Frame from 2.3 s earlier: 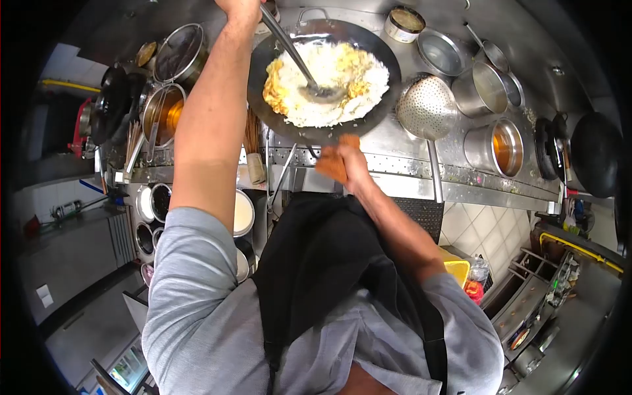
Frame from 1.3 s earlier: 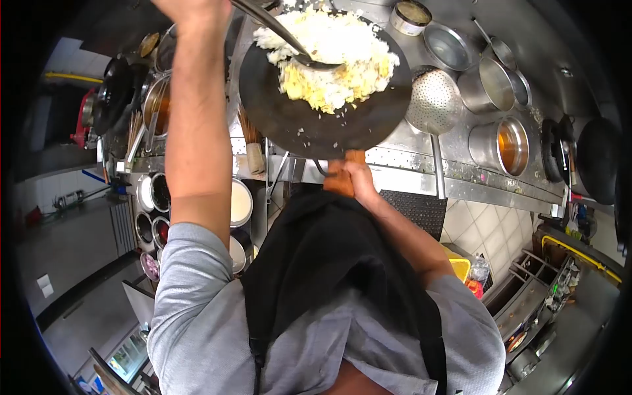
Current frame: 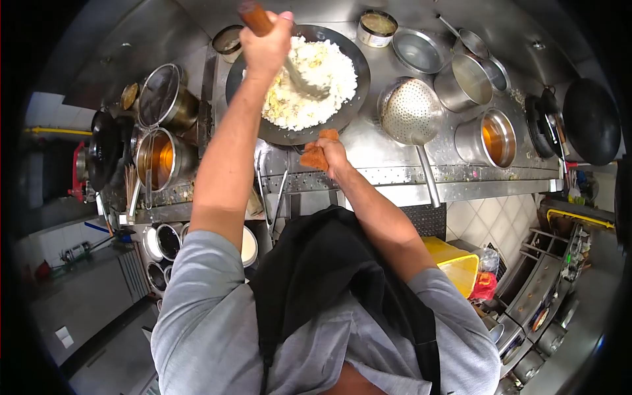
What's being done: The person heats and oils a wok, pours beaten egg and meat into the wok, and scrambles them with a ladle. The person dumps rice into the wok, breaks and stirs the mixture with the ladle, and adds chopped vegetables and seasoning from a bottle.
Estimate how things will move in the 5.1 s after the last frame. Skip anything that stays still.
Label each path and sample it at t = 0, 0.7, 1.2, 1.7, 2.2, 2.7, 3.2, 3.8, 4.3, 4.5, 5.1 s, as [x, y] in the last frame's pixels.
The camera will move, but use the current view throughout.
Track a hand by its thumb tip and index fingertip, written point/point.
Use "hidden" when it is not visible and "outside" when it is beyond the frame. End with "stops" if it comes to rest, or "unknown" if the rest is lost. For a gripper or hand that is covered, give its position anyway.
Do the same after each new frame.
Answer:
black wok: [299, 85] [300, 86] [296, 87] [290, 88] [298, 111] [299, 107] [302, 101] [300, 92] stops
metal ladle with wooden handle: [288, 65] [263, 36] [243, 65] [266, 142] [244, 192] [267, 197] [270, 194] [265, 171] [264, 64] [262, 63] [256, 52]
orange cloth: [317, 153] [317, 153] [318, 154] [317, 153] [320, 171] [322, 174] [322, 172] [323, 154] stops
left hand: [276, 0]/[268, 16] outside [195, 19]/[200, 31] [241, 162]/[264, 157] [224, 248]/[222, 213] [246, 257]/[242, 227] [254, 257]/[251, 230] [219, 196]/[251, 178] [222, 0]/[224, 14] outside/[228, 14] [224, 4]/[223, 17]
right hand: [317, 141]/[310, 141] [318, 143]/[310, 144] [316, 140]/[310, 142] [314, 143]/[306, 144] [321, 163]/[316, 160] [323, 168]/[316, 166] [324, 165]/[317, 163] [321, 143]/[315, 143] stops

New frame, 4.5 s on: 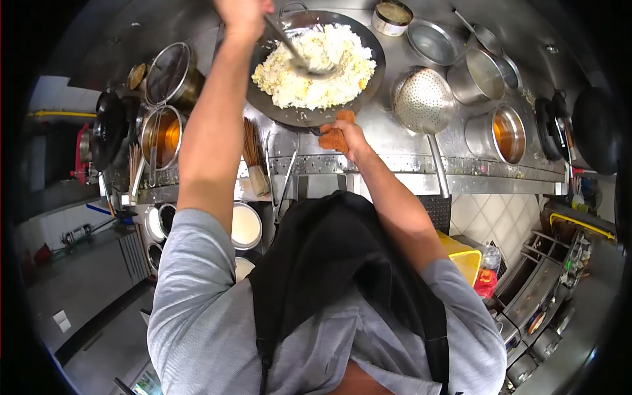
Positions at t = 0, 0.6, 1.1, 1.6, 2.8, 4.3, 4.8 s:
black wok: [313, 69] [313, 68] [317, 69] [313, 69] [310, 68] [327, 113] [325, 108]
metal ladle with wooden handle: [281, 37] [273, 28] [321, 25] [320, 52] [269, 40] [249, 84] [248, 94]
orange cloth: [335, 135] [334, 136] [334, 134] [334, 134] [336, 134] [358, 201] [358, 195]
left hand: outside outside outside outside/[315, 5] outside [174, 31]/[181, 64] [161, 29]/[168, 61]
right hand: [333, 123]/[324, 125] [334, 126]/[325, 127] [335, 123]/[327, 124] [334, 124]/[329, 124] [335, 123]/[328, 123] [355, 182]/[347, 173] [357, 178]/[346, 172]

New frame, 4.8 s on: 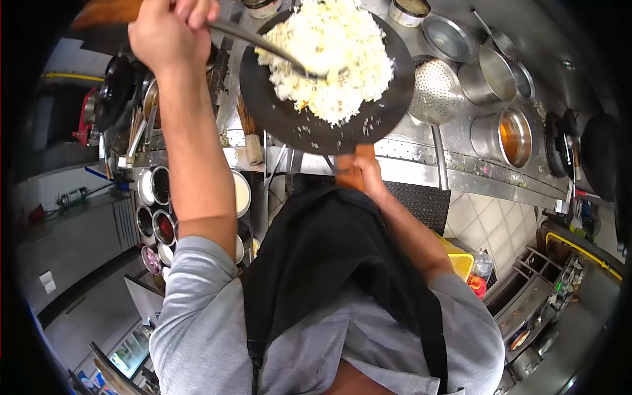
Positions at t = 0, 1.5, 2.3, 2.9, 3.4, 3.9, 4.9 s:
black wok: [327, 79] [324, 40] stops
metal ladle with wooden handle: [242, 35] outside outside outside outside outside outside
orange cloth: [352, 171] [337, 105] stops
right hand: [352, 152]/[342, 146] [338, 96]/[334, 93] stops

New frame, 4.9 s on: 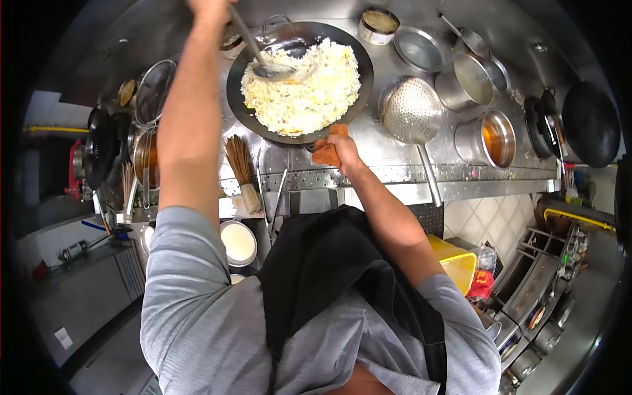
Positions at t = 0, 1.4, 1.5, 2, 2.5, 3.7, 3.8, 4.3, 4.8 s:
black wok: [300, 83] [303, 122] [305, 124] [311, 129] [310, 120] [304, 87] stops
metal ladle with wooden handle: [242, 28] [254, 183] [253, 194] [282, 197] [284, 191] [266, 66] [265, 58] [244, 71] [253, 52]
orange cloth: [328, 149] [334, 211] [339, 215] [340, 215] [345, 205] [325, 150] stops
left hand: outside [245, 241]/[242, 213] [245, 256]/[240, 231] [273, 256]/[268, 233] [273, 256]/[267, 233] outside unknown
right hand: [328, 139]/[319, 140] [332, 194]/[326, 185] [337, 200]/[331, 189] [340, 200]/[328, 196] [343, 189]/[334, 184] [324, 140]/[317, 141] stops

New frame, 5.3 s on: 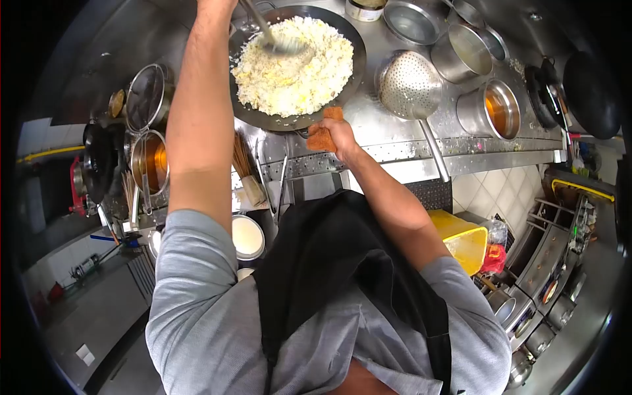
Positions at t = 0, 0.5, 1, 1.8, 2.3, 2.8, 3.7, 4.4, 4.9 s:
black wok: [294, 69] [292, 68] [291, 69] [304, 89] [307, 93] [306, 91] [288, 67] stops
metal ladle with wooden handle: [257, 17] [284, 41] [278, 44] [244, 188] [269, 193] [272, 194] [268, 156] [279, 170] [279, 170]
orange cloth: [322, 134] [322, 133] [322, 133] [343, 167] [341, 172] [346, 171] [319, 136] [349, 252] [339, 256]
left hand: outside outside [289, 12]/[280, 18] [221, 265]/[217, 228] [256, 274]/[248, 244] [267, 274]/[256, 250] [270, 222]/[260, 200] [374, 339]/[370, 338] [370, 365]/[367, 364]
right hand: [321, 122]/[313, 126] [322, 123]/[313, 126] [321, 121]/[314, 125] [336, 153]/[331, 147] [340, 163]/[333, 158] [342, 160]/[336, 155] [315, 126]/[308, 130] [343, 255]/[345, 253] [338, 259]/[339, 254]

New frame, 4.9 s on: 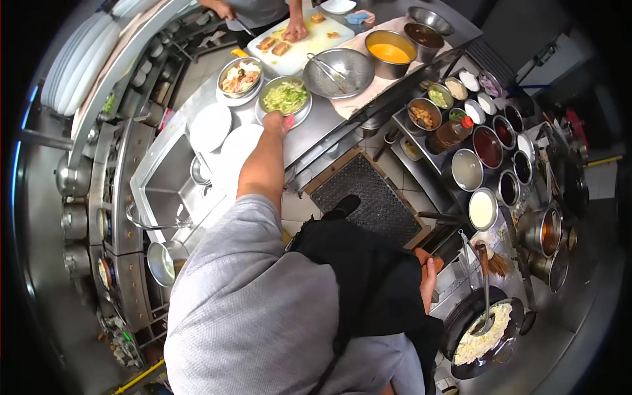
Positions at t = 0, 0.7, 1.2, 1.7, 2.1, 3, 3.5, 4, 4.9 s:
orange cloth: [429, 261] [442, 327] [408, 345] [424, 340] [428, 307] [449, 252] [440, 263] [417, 314] [382, 355]
steel bowl for chopped vegetables: [284, 98] [538, 268] [537, 350] [539, 326] [447, 80] [362, 13] [376, 20] stops
seasoning bottle with red cap: [449, 135] [449, 135] [449, 135] [449, 135] [449, 135] [449, 135] [449, 135] [503, 142] [522, 339]
left hand: [279, 113]/[281, 111] [530, 247]/[528, 245] [538, 328]/[539, 327] [536, 302]/[538, 298] [433, 95]/[432, 92] [355, 17]/[360, 18] [446, 129]/[448, 107] [498, 163]/[510, 138] [523, 335]/[529, 339]
right hand: [432, 262]/[424, 258] [446, 326]/[445, 322] [413, 349]/[410, 345] [426, 342]/[424, 337] [427, 304]/[427, 299] [444, 246]/[443, 243] [439, 252]/[437, 250] [425, 313]/[421, 310] [388, 357]/[387, 353]

